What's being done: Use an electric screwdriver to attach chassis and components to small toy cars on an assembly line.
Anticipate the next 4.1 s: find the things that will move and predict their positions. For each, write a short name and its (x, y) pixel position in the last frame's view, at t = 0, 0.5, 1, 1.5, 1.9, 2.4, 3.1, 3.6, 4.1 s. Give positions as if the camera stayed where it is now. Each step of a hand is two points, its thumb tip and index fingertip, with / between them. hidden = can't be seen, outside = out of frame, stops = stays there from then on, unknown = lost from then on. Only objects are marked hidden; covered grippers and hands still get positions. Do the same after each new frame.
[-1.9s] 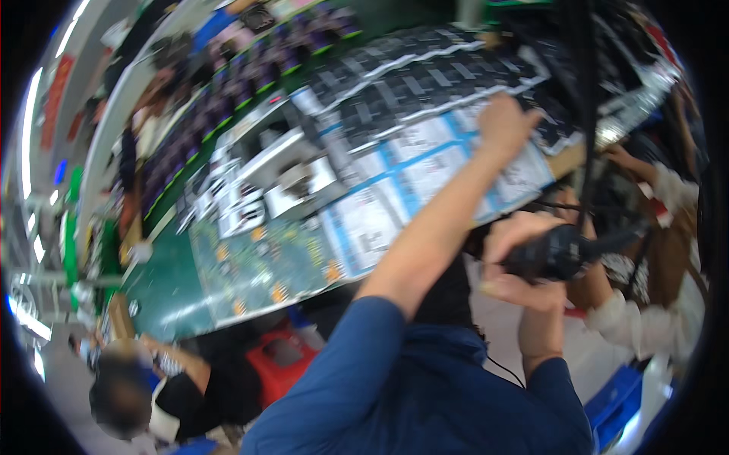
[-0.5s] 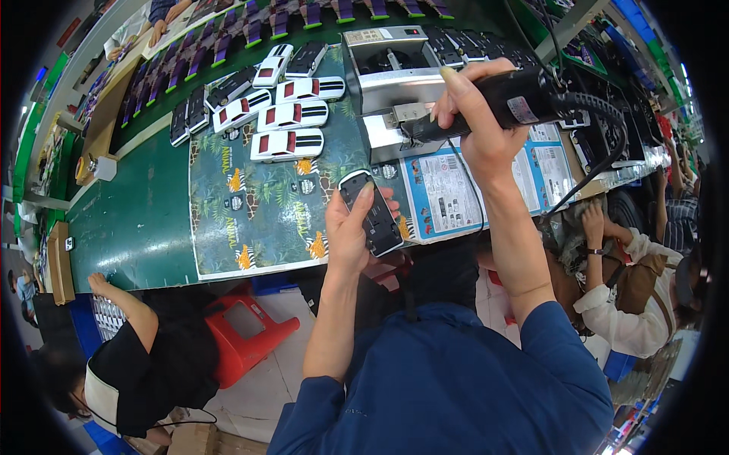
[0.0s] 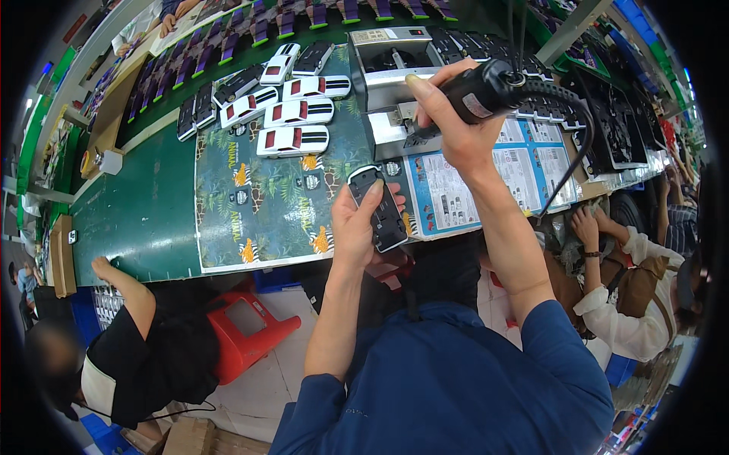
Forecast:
black electric screwdriver: (467, 100) (495, 89) (506, 55) (513, 78) (514, 93) (493, 93) (483, 144) (468, 153) (461, 156)
left hand: (378, 186)/(379, 182) (381, 186)/(380, 181) (376, 187)/(377, 182) (391, 188)/(390, 181) (379, 192)/(377, 186) (386, 191)/(383, 185) (388, 191)/(385, 181) (394, 192)/(391, 180) (395, 198)/(392, 187)
right hand: (412, 85)/(426, 88) (451, 62)/(461, 65) (536, 11)/(515, 17) (550, 44)/(539, 47) (511, 60)/(504, 59) (446, 70)/(453, 77) (444, 127)/(450, 124) (421, 143)/(437, 139) (406, 157)/(426, 152)

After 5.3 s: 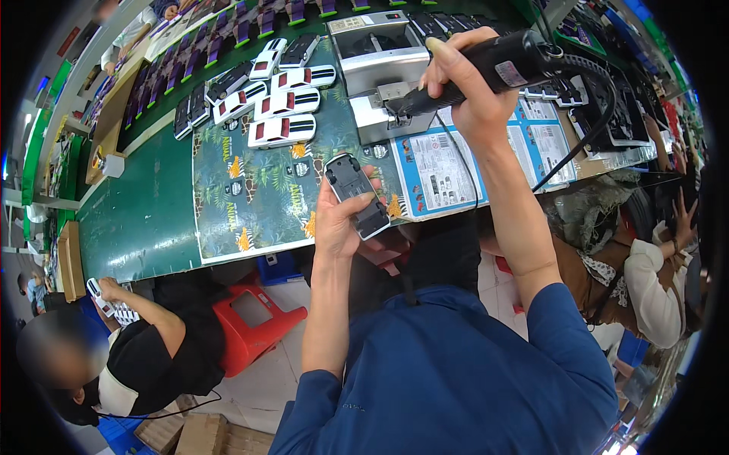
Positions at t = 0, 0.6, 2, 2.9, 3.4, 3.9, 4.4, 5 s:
black electric screwdriver: (478, 73) (464, 121) (438, 199) (485, 164) (497, 166) (588, 221) (602, 210) (474, 72)
white toy car with black chassis: (358, 196) (346, 199) (327, 202) (215, 215) (138, 217) stops
white toy car with black chassis: hidden hidden hidden hidden hidden (580, 134) (576, 134) (357, 208)
left hand: (369, 198)/(350, 164) (368, 190)/(348, 160) (367, 182)/(358, 164) (281, 221)/(258, 172) (372, 196)/(367, 180) (578, 135)/(553, 120) (581, 137)/(567, 119) (352, 189)/(357, 186)
right hand: (434, 54)/(442, 56) (433, 104)/(436, 112) (380, 217)/(401, 201) (471, 148)/(474, 146) (465, 175)/(471, 158) (569, 248)/(567, 229) (578, 234)/(581, 215) (414, 57)/(428, 58)

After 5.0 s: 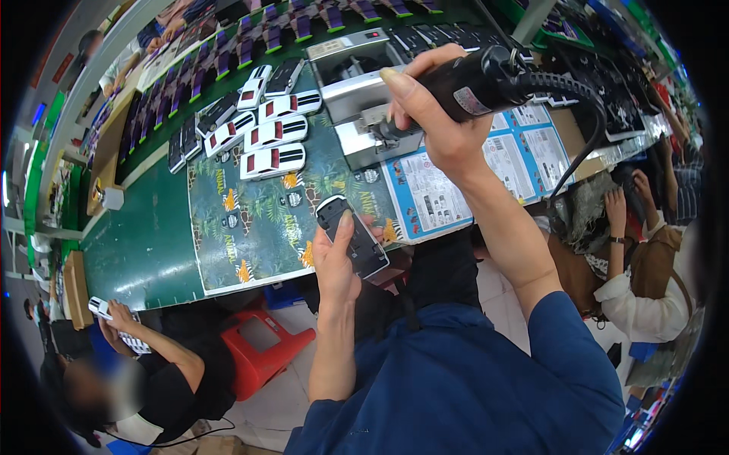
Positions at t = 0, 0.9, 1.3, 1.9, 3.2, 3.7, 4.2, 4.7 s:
black electric screwdriver: (453, 93) (405, 164) (399, 172) (426, 190) (421, 212) (432, 208) (426, 200) (503, 170)
white toy car with black chassis: (352, 237) (331, 249) (318, 247) (337, 247) (310, 241) (325, 232) (289, 232) (185, 233)
left hand: (345, 218)/(350, 213) (365, 218)/(362, 204) (371, 221)/(365, 208) (376, 222)/(370, 209) (346, 226)/(321, 195) (349, 218)/(337, 195) (342, 202)/(335, 185) (225, 244)/(194, 203)
right hand: (388, 85)/(404, 83) (350, 171)/(363, 160) (334, 192)/(354, 184) (380, 191)/(396, 179) (385, 217)/(395, 203) (370, 237)/(393, 218) (413, 202)/(406, 185) (486, 159)/(490, 155)

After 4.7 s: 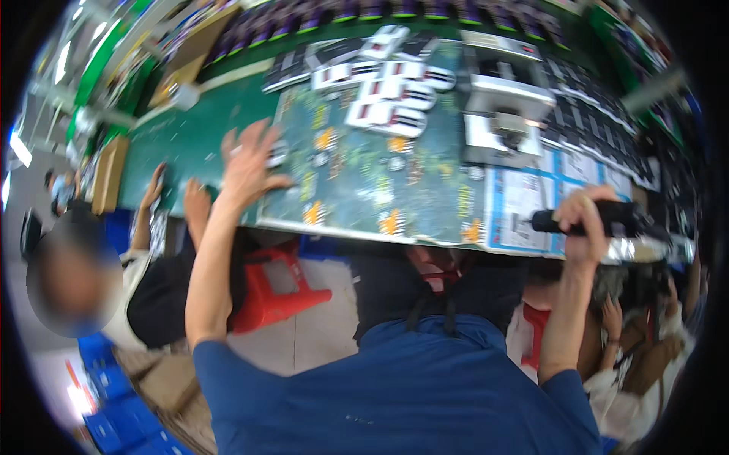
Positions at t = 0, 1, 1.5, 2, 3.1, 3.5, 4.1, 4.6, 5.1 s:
black electric screwdriver: (592, 220) (634, 254) (638, 261) (597, 134) (566, 102) (562, 171) (532, 164) (520, 167) (556, 223)
white toy car with black chassis: (269, 152) (147, 206) stops
white toy car with black chassis: hidden (523, 91) (578, 92) (427, 205) (438, 206) (440, 211) (446, 216) (440, 214) (375, 204)
left hand: (298, 179)/(283, 127) (542, 115)/(518, 88) (579, 110)/(568, 81) (426, 182)/(428, 172) (443, 189)/(442, 179) (446, 188)/(449, 180) (455, 195)/(454, 183) (444, 190)/(445, 178) (370, 185)/(374, 172)
right hand: (584, 204)/(587, 201) (636, 247)/(632, 236) (651, 242)/(646, 232) (578, 98)/(585, 98) (522, 80)/(530, 87) (532, 143)/(533, 140) (461, 158)/(477, 157) (456, 158)/(474, 158) (521, 213)/(525, 206)

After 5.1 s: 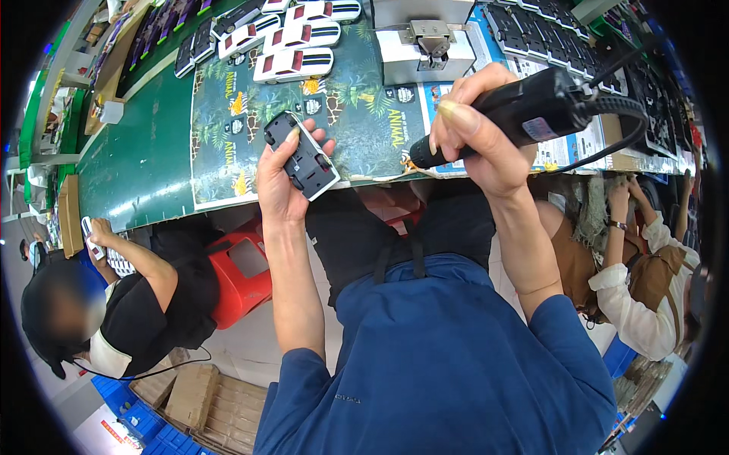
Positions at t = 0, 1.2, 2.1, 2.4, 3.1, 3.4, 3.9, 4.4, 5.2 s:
black electric screwdriver: (503, 119) (500, 154) (500, 149) (506, 153) (482, 115) (513, 111) (479, 137) (475, 136) (486, 135)
white toy car with black chassis: (302, 156) (305, 158) (301, 156) (310, 156) (295, 153) (281, 151) (277, 153) (295, 140) (332, 133)
left hand: (290, 137)/(294, 122) (333, 145)/(319, 124) (346, 152)/(327, 115) (344, 147)/(336, 116) (358, 183)/(320, 121) (351, 180)/(310, 116) (328, 157)/(299, 115) (314, 133)/(317, 105) (314, 131)/(348, 113)
right hand: (450, 113)/(457, 107) (538, 133)/(527, 112) (533, 132)/(520, 118) (552, 140)/(530, 120) (500, 79)/(483, 79) (559, 73)/(542, 76) (512, 114)/(491, 101) (418, 160)/(438, 127) (418, 189)/(423, 142)

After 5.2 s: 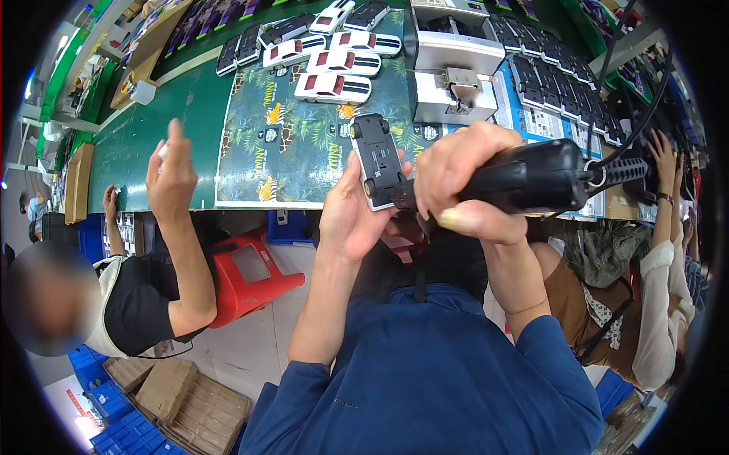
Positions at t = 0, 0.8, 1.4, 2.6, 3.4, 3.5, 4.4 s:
black electric screwdriver: (507, 182) (567, 158) (574, 169) stops
white toy car with black chassis: (380, 162) (186, 149) stops
left hand: (348, 154)/(381, 143) (219, 164)/(216, 139) (421, 208)/(426, 198) (412, 187)/(408, 182) (411, 193)/(406, 189) (408, 192)/(405, 189) (399, 199)/(395, 199)
right hand: (450, 218)/(458, 182) (567, 141)/(567, 139) (559, 152)/(561, 149) (542, 152)/(550, 146) (542, 153)/(551, 147) (541, 153)/(551, 147) (549, 153)/(554, 150)

